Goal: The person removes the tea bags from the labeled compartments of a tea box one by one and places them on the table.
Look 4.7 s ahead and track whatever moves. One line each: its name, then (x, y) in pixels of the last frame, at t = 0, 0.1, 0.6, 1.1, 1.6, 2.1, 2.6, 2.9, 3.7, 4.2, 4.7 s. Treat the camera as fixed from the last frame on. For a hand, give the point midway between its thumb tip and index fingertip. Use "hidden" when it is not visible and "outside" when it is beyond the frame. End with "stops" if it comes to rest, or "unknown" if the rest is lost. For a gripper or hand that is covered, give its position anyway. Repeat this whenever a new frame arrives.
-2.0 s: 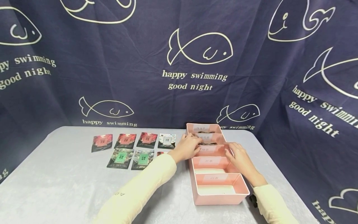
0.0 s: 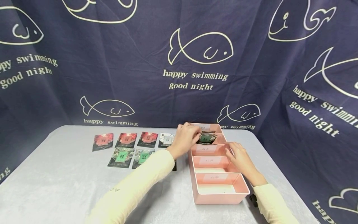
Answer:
green-label tea bag: (206, 138) (207, 137) (202, 132) (177, 135) (150, 142) (121, 146) (99, 153) (94, 157) (96, 158) stops
left hand: (204, 134) (204, 133) (198, 126) (174, 128) (146, 134) (116, 138) (93, 143) (89, 147) (94, 148) (95, 147) (109, 143)

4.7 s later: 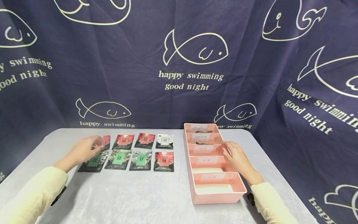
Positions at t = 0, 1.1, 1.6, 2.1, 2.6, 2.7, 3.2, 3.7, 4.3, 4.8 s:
green-label tea bag: (202, 143) (202, 143) (202, 143) (202, 143) (202, 143) (202, 143) (204, 143) (204, 142) (204, 139) (204, 135)
left hand: (105, 145) (155, 147) (178, 145) (195, 143) (201, 143) (201, 144) (202, 146) (202, 144) (203, 139) (202, 132)

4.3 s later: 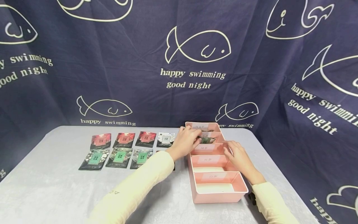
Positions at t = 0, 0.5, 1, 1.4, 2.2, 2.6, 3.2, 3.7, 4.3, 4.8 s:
green-label tea bag: (206, 139) (206, 134) (195, 134) (178, 145) (172, 179) (171, 186) stops
left hand: (204, 139) (204, 131) (192, 132) (175, 140) (169, 172) (167, 179) (166, 176) (168, 174) (169, 168) (179, 151)

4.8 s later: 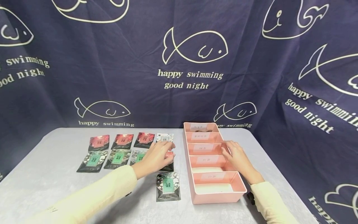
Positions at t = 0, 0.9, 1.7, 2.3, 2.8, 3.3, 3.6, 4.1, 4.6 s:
yellow-label tea bag: hidden hidden (203, 131) (203, 131) (202, 131) (201, 130) (200, 130) (199, 129) (199, 124)
left hand: (177, 152) (191, 137) (196, 132) (198, 131) (199, 133) (199, 132) (198, 132) (196, 128) (196, 120)

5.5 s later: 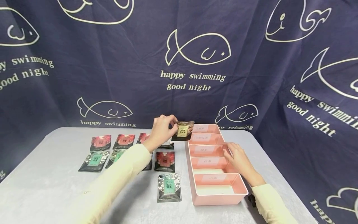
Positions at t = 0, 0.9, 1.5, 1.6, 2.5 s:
yellow-label tea bag: (183, 131) (157, 160) (144, 180) (143, 182) (141, 186)
left hand: (181, 125) (153, 153) (139, 171) (138, 173) (137, 175)

